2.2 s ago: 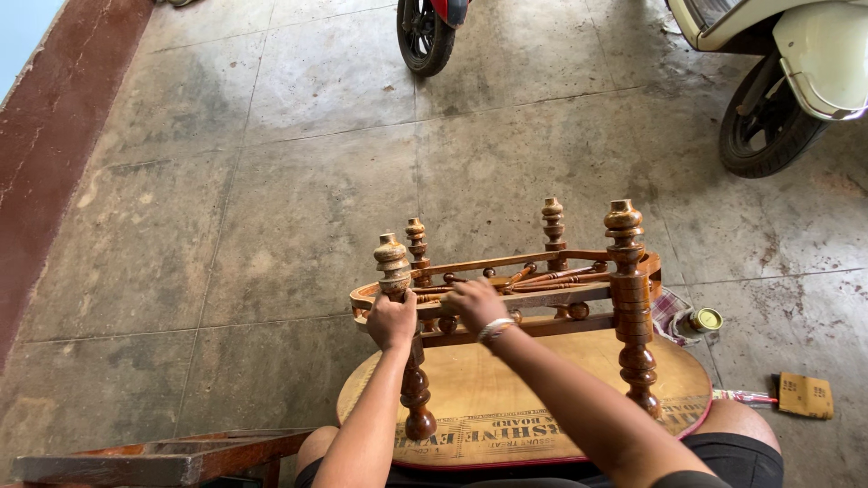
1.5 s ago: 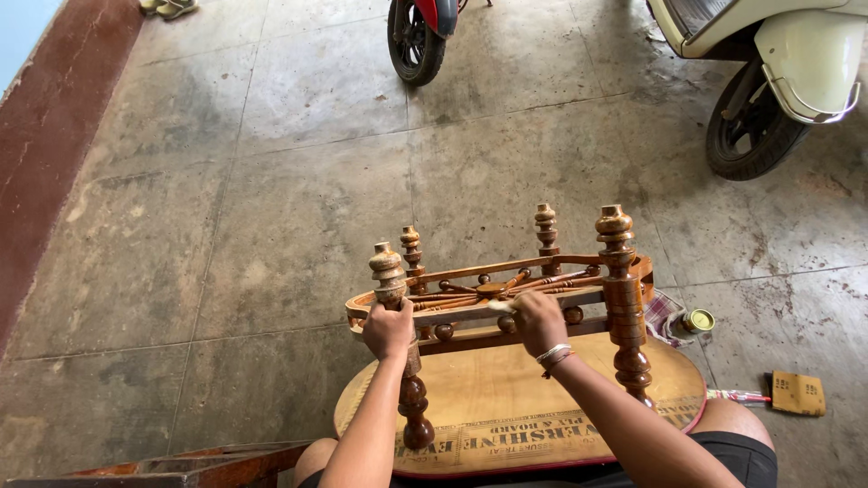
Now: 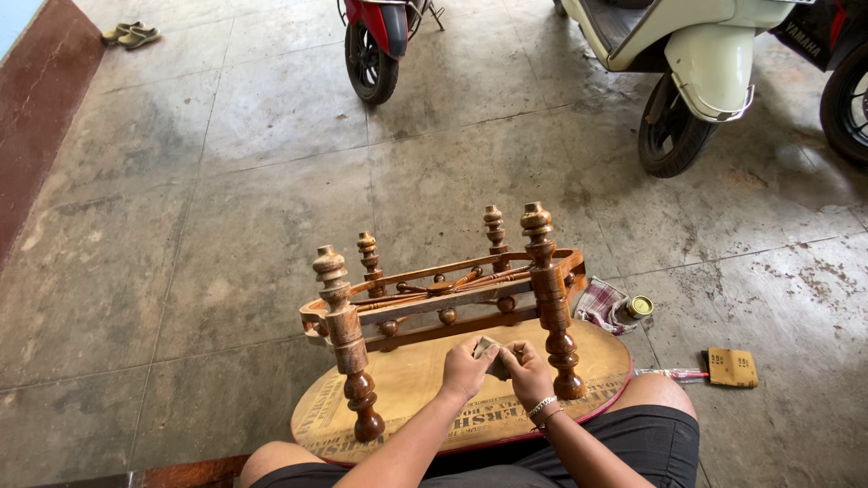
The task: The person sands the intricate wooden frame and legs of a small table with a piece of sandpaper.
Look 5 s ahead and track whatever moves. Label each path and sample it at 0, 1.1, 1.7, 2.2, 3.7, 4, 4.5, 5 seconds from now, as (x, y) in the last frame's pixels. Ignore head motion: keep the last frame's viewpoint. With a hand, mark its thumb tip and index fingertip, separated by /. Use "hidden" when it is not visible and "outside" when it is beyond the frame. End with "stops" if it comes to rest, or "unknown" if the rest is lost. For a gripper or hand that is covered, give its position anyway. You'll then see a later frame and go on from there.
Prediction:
small folded piece of sandpaper: (490, 354) (488, 289) (491, 289) (492, 289) hidden (460, 301) (456, 304) (509, 289)
left hand: (501, 344)/(497, 346) (498, 287)/(477, 276) (501, 280)/(481, 274) (503, 284)/(484, 276) (504, 286)/(487, 281) (472, 296)/(453, 284) (459, 292)/(458, 296) (509, 283)/(501, 286)
right hand: (503, 347)/(504, 347) (550, 294)/(571, 285) stops

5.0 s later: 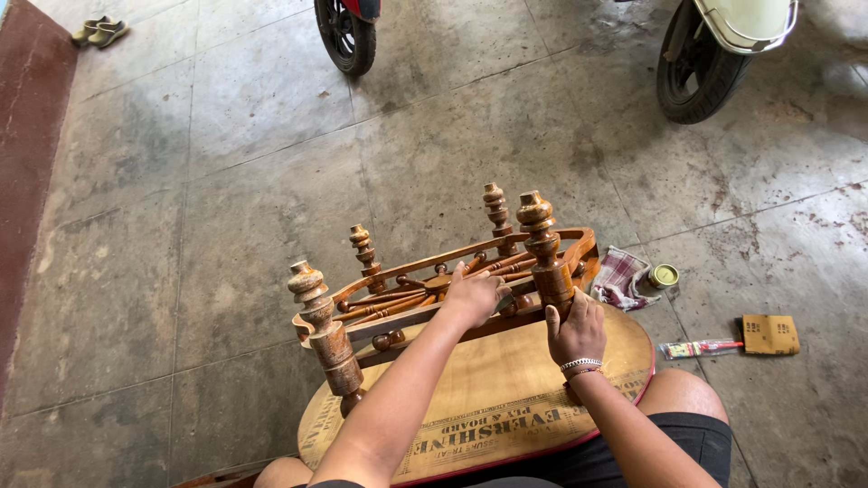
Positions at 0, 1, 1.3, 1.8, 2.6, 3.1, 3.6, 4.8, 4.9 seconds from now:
small folded piece of sandpaper: (503, 296) (486, 305) (471, 308) (522, 283) (521, 275) (519, 286) stops
left hand: (501, 290)/(495, 291) (477, 299)/(487, 297) (470, 299)/(464, 301) (524, 286)/(510, 271) (524, 290)/(523, 270) (521, 298)/(525, 278) (525, 287)/(524, 276) (515, 287)/(506, 273) (511, 289)/(502, 274)

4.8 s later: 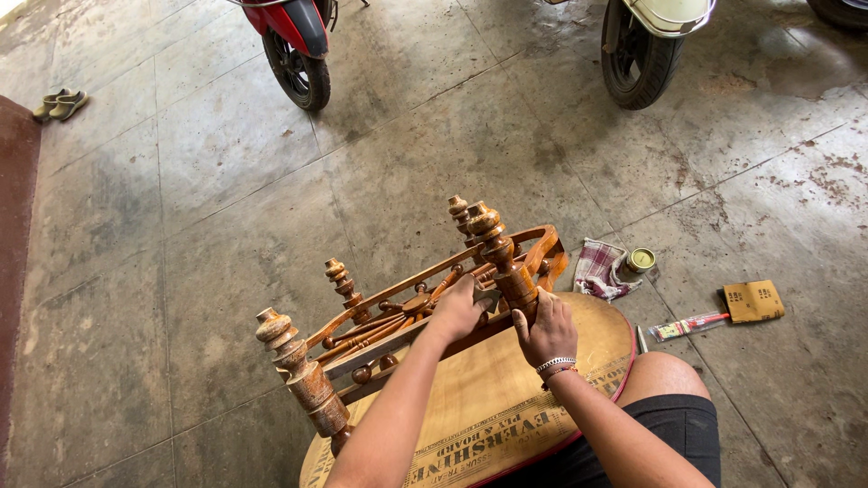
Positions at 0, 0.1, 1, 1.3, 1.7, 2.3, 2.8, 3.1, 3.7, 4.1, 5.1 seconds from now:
small folded piece of sandpaper: (484, 296) (485, 293) (492, 291) (491, 324) (495, 370) (507, 349) (486, 296) (472, 294) (472, 303) (470, 302) (458, 300)
left hand: (485, 297)/(475, 284) (482, 299)/(472, 286) (482, 292)/(479, 287) (487, 325)/(485, 325) (486, 371)/(483, 368) (325, 362)/(278, 378) (317, 370)/(275, 378) stops
right hand: (515, 311)/(540, 287) (516, 310)/(541, 286) (516, 313)/(543, 288) (514, 313)/(541, 287) (496, 371)/(497, 350) (515, 330)/(508, 336) (488, 303)/(496, 289) (467, 305)/(475, 288) (472, 303)/(475, 292) (474, 304)/(473, 293) (466, 303)/(466, 305)

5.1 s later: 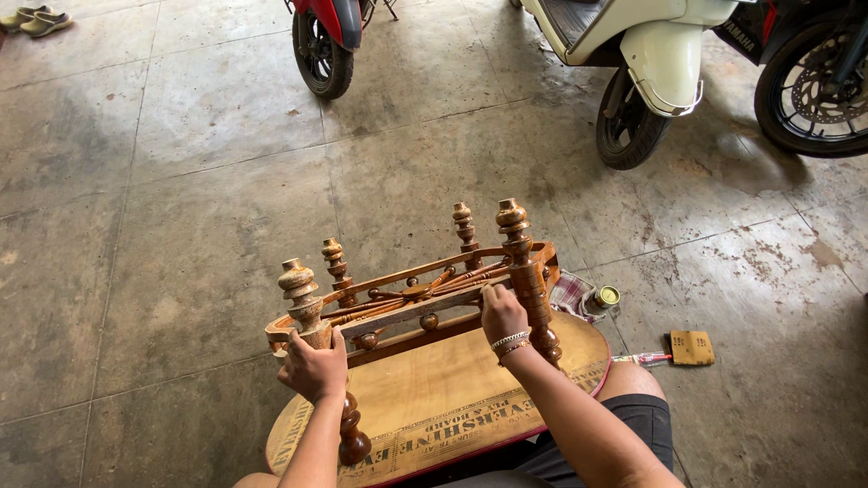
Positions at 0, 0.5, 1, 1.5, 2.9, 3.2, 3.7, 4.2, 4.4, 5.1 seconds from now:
small folded piece of sandpaper: (486, 290) (503, 285) (544, 289) (496, 374) (496, 283) (497, 286) (497, 291) (480, 270) (486, 271) (500, 284)
left hand: (336, 331)/(292, 331) (336, 330)/(292, 331) (335, 331)/(293, 332) (386, 349)/(360, 331) (493, 293)/(494, 284) (491, 294)/(492, 285) (491, 296)/(492, 288) (488, 275)/(485, 271) (491, 267)/(481, 268) (495, 280)/(489, 275)
right hand: (493, 293)/(492, 296) (503, 288)/(504, 290) (544, 282)/(544, 281) (501, 379)/(494, 366) (526, 305)/(538, 300) stops

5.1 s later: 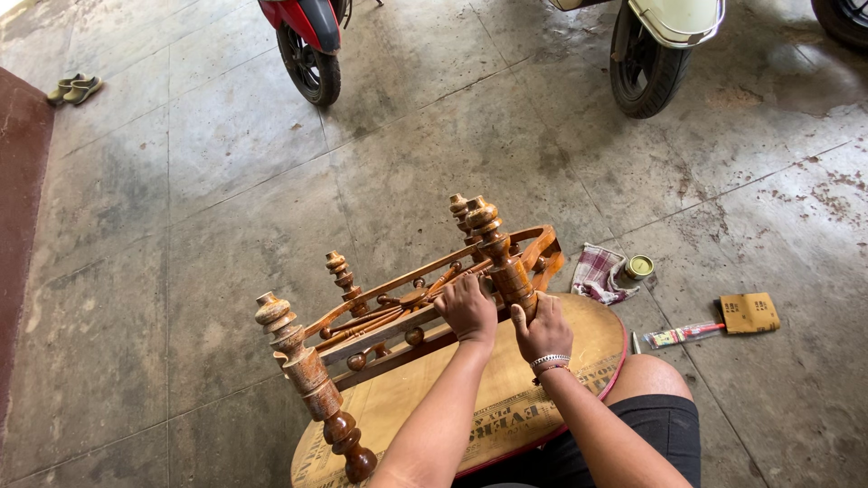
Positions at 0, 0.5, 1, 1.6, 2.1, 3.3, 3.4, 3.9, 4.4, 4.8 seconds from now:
left hand: (478, 282)/(472, 277) (464, 264)/(471, 275) (467, 272)/(467, 273) (472, 271)/(478, 278) (471, 267)/(476, 283) (472, 269)/(473, 281) (472, 264)/(474, 285) (474, 258)/(476, 282) (469, 262)/(469, 274) (477, 258)/(476, 281)

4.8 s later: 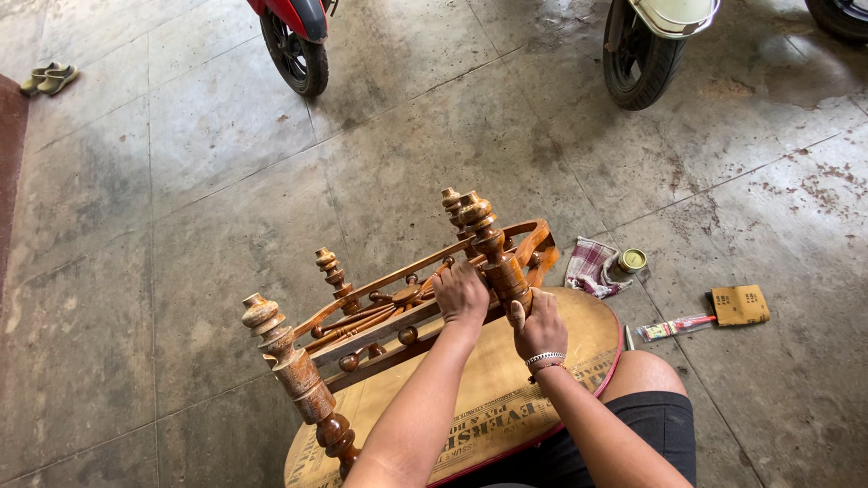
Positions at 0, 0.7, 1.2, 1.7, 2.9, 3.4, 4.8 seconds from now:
left hand: (471, 258)/(470, 281) (435, 277)/(437, 294) (382, 296)/(381, 316) (418, 287)/(426, 309) (299, 340)/(268, 340) (295, 341)/(267, 339) (290, 344)/(272, 337)
right hand: (513, 301)/(531, 291) (517, 300)/(533, 288) (520, 299)/(539, 290) (517, 305)/(536, 293) (365, 345)/(361, 336) (354, 345)/(354, 340) (335, 358)/(339, 345)

